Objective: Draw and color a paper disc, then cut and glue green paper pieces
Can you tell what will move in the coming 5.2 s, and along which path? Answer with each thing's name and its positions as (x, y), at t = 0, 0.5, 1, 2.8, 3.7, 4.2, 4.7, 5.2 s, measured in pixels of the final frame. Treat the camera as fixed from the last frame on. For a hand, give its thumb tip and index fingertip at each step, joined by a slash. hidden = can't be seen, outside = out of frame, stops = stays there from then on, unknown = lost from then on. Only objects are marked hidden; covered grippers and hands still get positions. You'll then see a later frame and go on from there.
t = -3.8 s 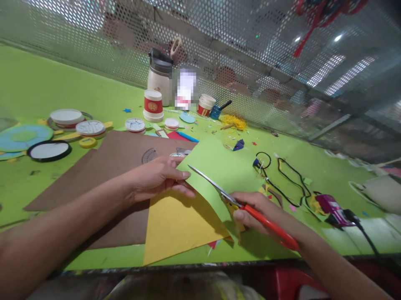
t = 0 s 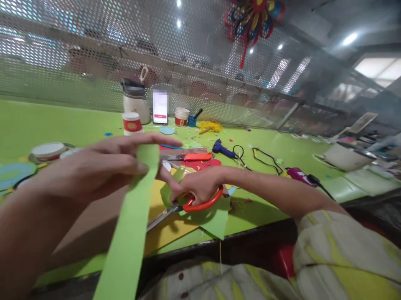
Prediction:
scissors with red and yellow handles: (180, 207) (227, 193) (219, 160) (225, 163) stops
light green paper sheet: (210, 215) (201, 204) (201, 204) (178, 182) (180, 198) (180, 198) (194, 190) (194, 188)
light green paper strip: hidden (172, 230) hidden (151, 234) (149, 236) (158, 218) (158, 221) (159, 222)
white paper disc with drawing: (160, 161) (160, 161) (160, 161) (160, 161) (176, 177) (180, 173) (180, 173) (178, 179)
right hand: (189, 206)/(172, 207) (232, 195)/(216, 190) (219, 174)/(219, 166) (190, 196)/(186, 192) (177, 186)/(170, 175) (210, 172)/(204, 163) (208, 173)/(200, 167) (208, 171)/(204, 166)

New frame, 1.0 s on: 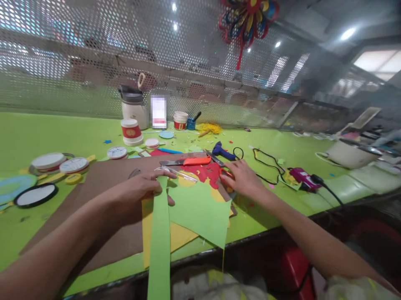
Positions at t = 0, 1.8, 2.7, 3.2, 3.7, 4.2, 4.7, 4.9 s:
light green paper sheet: (199, 210) (178, 190) (180, 205) (180, 205) (195, 197) (195, 195) (193, 199) (193, 199)
light green paper strip: hidden (152, 245) (150, 247) (159, 228) (159, 230) (160, 232) stops
white paper disc with drawing: (159, 171) (159, 171) (176, 184) (180, 179) (180, 179) (178, 186) (181, 183) (184, 184)
right hand: (220, 179)/(219, 170) (191, 202)/(187, 198) (177, 193)/(171, 182) (211, 176)/(204, 167) (208, 178)/(200, 171) (209, 175)/(204, 171) (206, 173)/(201, 173) (208, 165)/(204, 167)

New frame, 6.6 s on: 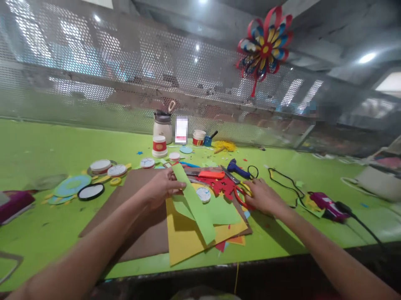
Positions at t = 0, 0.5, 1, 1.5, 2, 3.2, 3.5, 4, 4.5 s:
light green paper strip: (195, 203) (198, 198) (220, 196) (210, 187) (197, 208) (192, 215) (196, 212) (192, 219) (189, 222)
left hand: (191, 185)/(189, 173) (191, 181)/(190, 177) (184, 169)/(179, 175) (178, 160)/(182, 162) (191, 173)/(197, 177) (208, 192)/(208, 198) (211, 199)/(215, 213) (211, 208)/(218, 212) (221, 200)/(217, 211)
right hand: (246, 193)/(242, 185) (196, 193)/(198, 199) (209, 181)/(211, 189) (206, 182)/(209, 188) (200, 189)/(206, 203) (220, 190)/(211, 180) (223, 199)/(213, 192) (224, 196)/(216, 194) (217, 195)/(218, 196)

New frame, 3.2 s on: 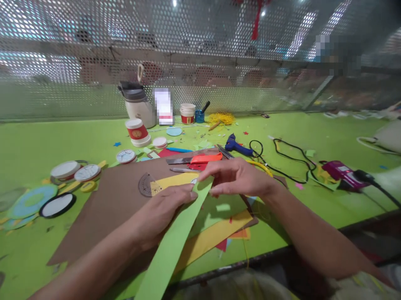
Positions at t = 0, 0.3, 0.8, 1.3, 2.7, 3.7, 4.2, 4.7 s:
light green paper strip: (175, 238) (181, 234) (176, 244) (172, 248) (193, 199) (182, 217) (191, 207) (198, 204)
left hand: (198, 195)/(199, 203) (202, 206)/(209, 228) (203, 218)/(213, 222) (215, 206)/(212, 216) (204, 194)/(203, 209) (204, 192)/(204, 207) (206, 195)/(207, 211) (209, 201)/(207, 217)
right hand: (213, 195)/(198, 182) (218, 207)/(203, 198) (219, 201)/(208, 200) (210, 199)/(211, 199) (193, 191)/(204, 191) (191, 185)/(203, 191) (202, 171)/(214, 177) (214, 165)/(223, 168)

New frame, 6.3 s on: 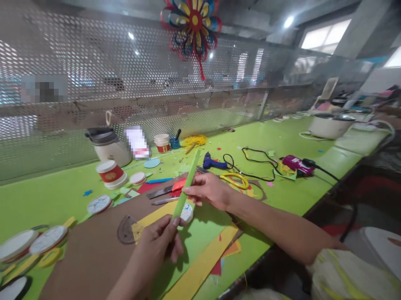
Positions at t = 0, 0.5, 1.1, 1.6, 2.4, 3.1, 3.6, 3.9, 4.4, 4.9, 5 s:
scissors with red and yellow handles: (224, 178) (224, 178) (224, 178) (224, 178) (224, 178) (217, 182) (221, 183) (223, 179) (217, 166) (194, 199) (191, 202)
light green paper strip: (184, 198) (186, 213) (190, 198) (153, 187) (138, 203) (134, 194) (142, 202) (140, 199) (151, 198) (134, 198) (128, 199)
left hand: (187, 218)/(185, 231) (194, 226)/(190, 225) (191, 225)/(185, 228) (127, 194)/(119, 202) (172, 211)/(172, 216) (160, 207)/(161, 208) (163, 211)/(162, 216) (167, 212)/(164, 219) (168, 206)/(171, 201) (161, 208)/(158, 217) (155, 205)/(151, 213)
right hand: (184, 189)/(187, 190) (191, 175)/(197, 176) (206, 153)/(212, 157) (197, 175)/(201, 176) (172, 215)/(177, 220) (236, 194)/(223, 182) (234, 191)/(220, 176) (234, 185)/(223, 173) (224, 180)/(233, 187) (198, 207)/(193, 202) (194, 214)/(191, 207)

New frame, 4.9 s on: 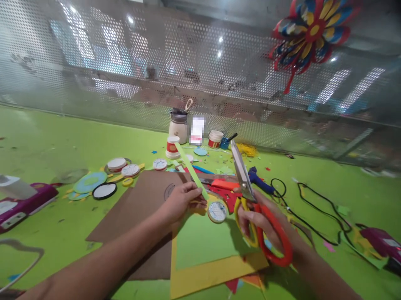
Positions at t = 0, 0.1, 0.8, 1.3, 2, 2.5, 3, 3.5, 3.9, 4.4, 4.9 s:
scissors with red and yellow handles: (250, 201) (248, 203) (237, 206) (277, 186) (271, 186) (258, 193) (247, 204) (243, 210) (241, 214) (244, 205) (233, 204)
light green paper strip: (191, 170) (188, 168) (194, 166) (217, 174) (236, 202) (227, 205) (225, 196) (204, 179) (207, 180) (199, 168) (178, 141)
left hand: (207, 190)/(201, 195) (204, 185)/(198, 189) (210, 187)/(204, 190) (210, 208)/(205, 209) (226, 235)/(217, 239) (221, 232)/(210, 237) (222, 224)/(212, 234) (214, 196)/(207, 203) (211, 198)/(206, 202) (205, 187)/(200, 186) (188, 167)/(185, 166)
right hand: (244, 209)/(239, 202) (240, 214)/(235, 206) (234, 213)/(224, 207) (280, 186)/(260, 187) (265, 189)/(257, 188) (248, 195)/(247, 192) (239, 209)/(237, 203) (237, 220)/(235, 207) (234, 224)/(231, 211) (234, 211)/(233, 202) (223, 214)/(223, 207)

